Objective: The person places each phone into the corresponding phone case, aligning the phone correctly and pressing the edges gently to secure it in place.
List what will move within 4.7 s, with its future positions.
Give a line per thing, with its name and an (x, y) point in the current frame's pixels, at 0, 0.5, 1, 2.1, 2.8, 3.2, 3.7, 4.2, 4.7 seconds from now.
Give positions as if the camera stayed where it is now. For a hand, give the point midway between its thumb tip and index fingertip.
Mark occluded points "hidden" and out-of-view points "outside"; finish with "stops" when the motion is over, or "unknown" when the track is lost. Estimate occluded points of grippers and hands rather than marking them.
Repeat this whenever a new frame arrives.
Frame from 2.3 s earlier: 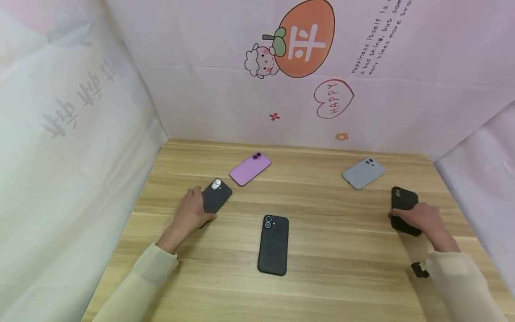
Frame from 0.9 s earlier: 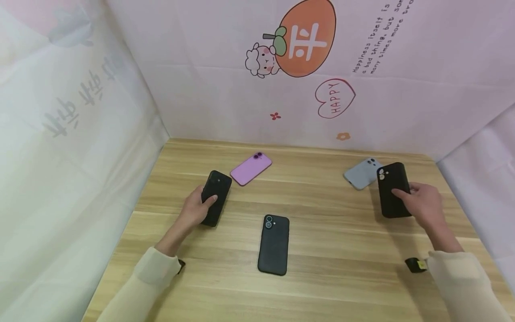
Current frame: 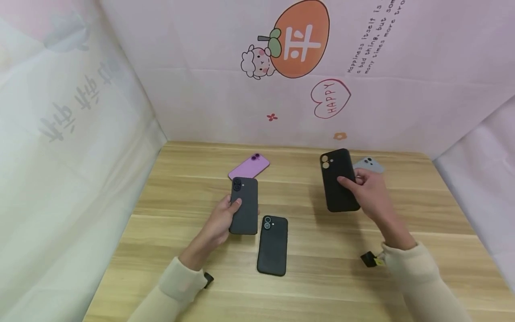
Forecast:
black phone: (244, 206) (259, 206) (264, 211) (269, 212) (269, 212) (267, 211) (273, 219) (276, 222) hidden
black phone case: (340, 181) (307, 185) (285, 192) (270, 200) (268, 202) (266, 205) (274, 213) (277, 216) (277, 220)
left hand: (247, 197) (262, 198) (266, 196) (267, 195) (268, 197) (267, 197) (275, 203) (279, 207) (280, 210)
right hand: (346, 182) (312, 185) (290, 192) (274, 197) (276, 197) (285, 192) (286, 177) (280, 184) (279, 186)

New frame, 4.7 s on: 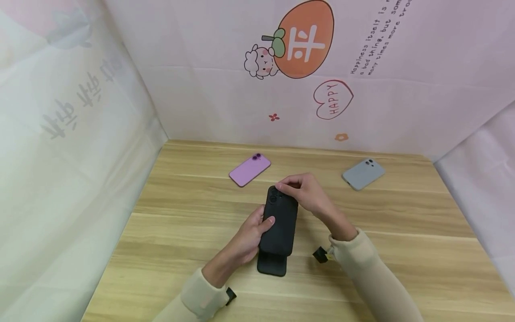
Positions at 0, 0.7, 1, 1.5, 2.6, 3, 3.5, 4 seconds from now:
right hand: (281, 187) (281, 187) (282, 188) (288, 190) (289, 193) (290, 195) (288, 195) (289, 200)

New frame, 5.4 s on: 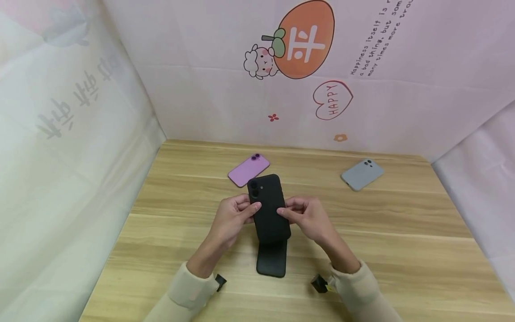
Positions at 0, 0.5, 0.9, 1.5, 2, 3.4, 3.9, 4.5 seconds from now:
black phone case: (269, 209) (271, 214) (276, 237) (269, 214) (269, 213) (271, 216) (269, 214) (264, 209)
left hand: (266, 202) (267, 201) (274, 219) (260, 201) (258, 200) (260, 203) (256, 201) (252, 198)
right hand: (283, 211) (285, 216) (286, 232) (295, 209) (299, 204) (302, 206) (299, 207) (292, 218)

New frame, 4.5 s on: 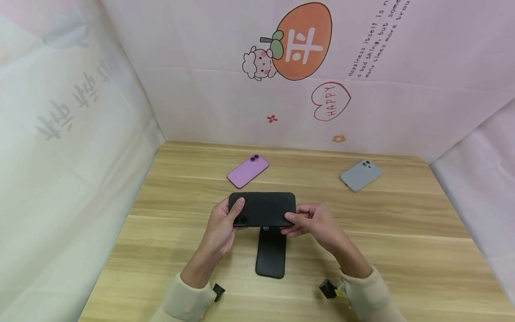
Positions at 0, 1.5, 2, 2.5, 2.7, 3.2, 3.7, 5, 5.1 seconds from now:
black phone case: (262, 209) (260, 210) (260, 211) (261, 217) (261, 224) (266, 233) (277, 222) (306, 247) (306, 246)
left hand: (251, 198) (249, 199) (249, 199) (252, 202) (257, 207) (264, 214) (272, 212) (306, 238) (305, 237)
right hand: (291, 218) (286, 224) (285, 226) (285, 225) (283, 224) (275, 228) (289, 219) (321, 248) (321, 248)

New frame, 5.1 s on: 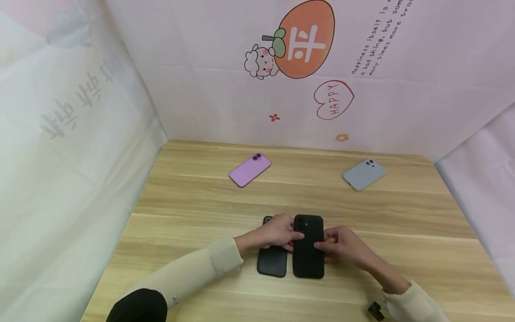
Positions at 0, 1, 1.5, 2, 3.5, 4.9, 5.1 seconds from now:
purple phone: (250, 170) (250, 170) (250, 170) (250, 170) (251, 168) (258, 169) (262, 170)
light blue phone case: (364, 174) (364, 174) (364, 174) (364, 174) (363, 177) (336, 162) (324, 160)
left hand: (307, 237) (306, 236) (300, 223) (259, 177) (254, 171) (262, 165) (265, 165)
right hand: (323, 248) (325, 243) (332, 226) (379, 183) (367, 176) (343, 158) (329, 155)

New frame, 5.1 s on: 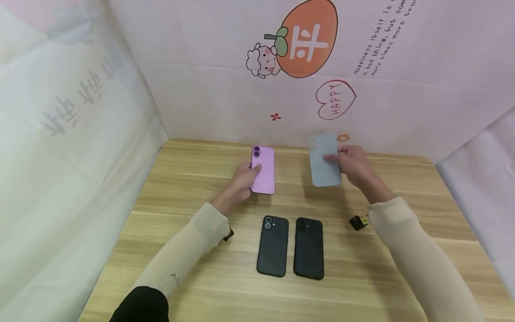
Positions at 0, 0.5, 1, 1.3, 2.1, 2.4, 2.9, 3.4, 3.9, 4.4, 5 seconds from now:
purple phone: (262, 170) (271, 179) (278, 188) (279, 189) (276, 191) (280, 196) (283, 199) (284, 199) hidden hidden hidden
light blue phone case: (325, 160) (300, 160) (281, 164) (277, 169) (277, 174) (282, 179) (286, 185) (285, 190) (284, 194) (284, 197) (282, 193)
left hand: (266, 165) (272, 169) (276, 167) (279, 171) (278, 175) (283, 179) (288, 185) (288, 187) (288, 189) (289, 188) (286, 185)
right hand: (331, 155) (305, 156) (288, 160) (284, 164) (294, 160) (295, 154) (292, 157) (292, 161) (291, 166) stops

